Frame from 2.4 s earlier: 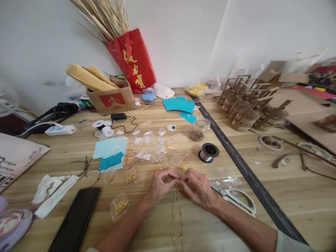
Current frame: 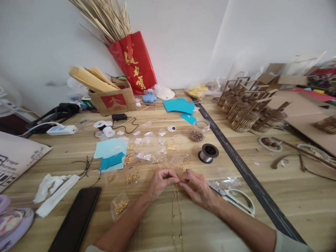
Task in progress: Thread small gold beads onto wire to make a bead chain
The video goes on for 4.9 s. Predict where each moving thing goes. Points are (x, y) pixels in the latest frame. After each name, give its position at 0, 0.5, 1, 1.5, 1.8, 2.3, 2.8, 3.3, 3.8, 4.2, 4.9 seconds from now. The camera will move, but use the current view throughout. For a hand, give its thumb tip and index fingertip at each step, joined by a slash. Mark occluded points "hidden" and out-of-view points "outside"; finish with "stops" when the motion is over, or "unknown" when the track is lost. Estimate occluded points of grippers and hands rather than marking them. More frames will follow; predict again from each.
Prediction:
left hand: (181, 180)/(178, 183) (181, 180)/(178, 182) (180, 177)/(176, 180) (180, 177)/(176, 179) (180, 177)/(176, 179) (179, 177)/(176, 178) (179, 178)/(178, 180) (180, 177)/(178, 180) (179, 177)/(177, 181) (177, 176)/(175, 179) (175, 174)/(176, 176)
right hand: (180, 184)/(180, 185) (182, 184)/(181, 185) (195, 167)/(196, 181) (190, 166)/(189, 170) (189, 168)/(188, 168) (191, 168)/(189, 168) (179, 181)/(180, 182) (181, 178)/(182, 182) (182, 178)/(181, 182) (182, 178)/(181, 181) (184, 175)/(181, 178)

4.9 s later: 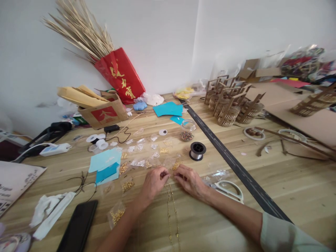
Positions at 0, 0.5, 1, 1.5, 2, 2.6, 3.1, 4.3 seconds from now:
left hand: (168, 176)/(169, 178) (166, 168)/(168, 169) (170, 167)/(172, 169) (170, 167)/(171, 170) (173, 169)/(173, 171) (176, 172)/(175, 175) (172, 167)/(174, 170) (169, 180)/(167, 180)
right hand: (176, 176)/(174, 179) (179, 175)/(177, 177) (179, 172)/(179, 174) (179, 171)/(178, 174) (178, 169)/(178, 171) (178, 168)/(179, 171) (179, 167)/(179, 170) (175, 181)/(173, 184)

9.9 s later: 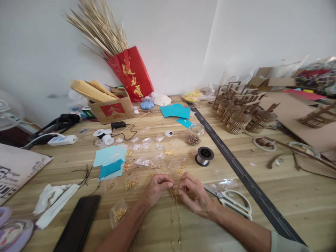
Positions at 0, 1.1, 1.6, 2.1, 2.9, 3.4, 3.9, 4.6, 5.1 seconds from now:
right hand: (180, 191)/(180, 194) (181, 192)/(182, 196) (180, 192)/(182, 196) (180, 191)/(180, 196) (179, 190)/(181, 195) (179, 190)/(182, 194) (178, 189)/(181, 193) (177, 189)/(177, 189) (189, 175)/(190, 183)

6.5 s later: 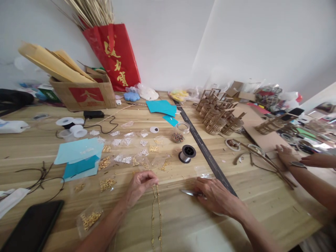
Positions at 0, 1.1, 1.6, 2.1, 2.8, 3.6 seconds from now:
gold bead chain on thin wire: (156, 215) (156, 212) (156, 205) (158, 205) (157, 207) (158, 212)
left hand: (159, 179)/(156, 185) (162, 182)/(159, 187) (161, 178)/(160, 182) (163, 177)/(162, 182) (159, 171)/(158, 175) (158, 170)/(159, 173)
right hand: (203, 195)/(200, 196) (164, 183)/(163, 187) (166, 179)/(164, 184) (166, 178)/(164, 181) (173, 165)/(173, 170) (179, 162)/(179, 166)

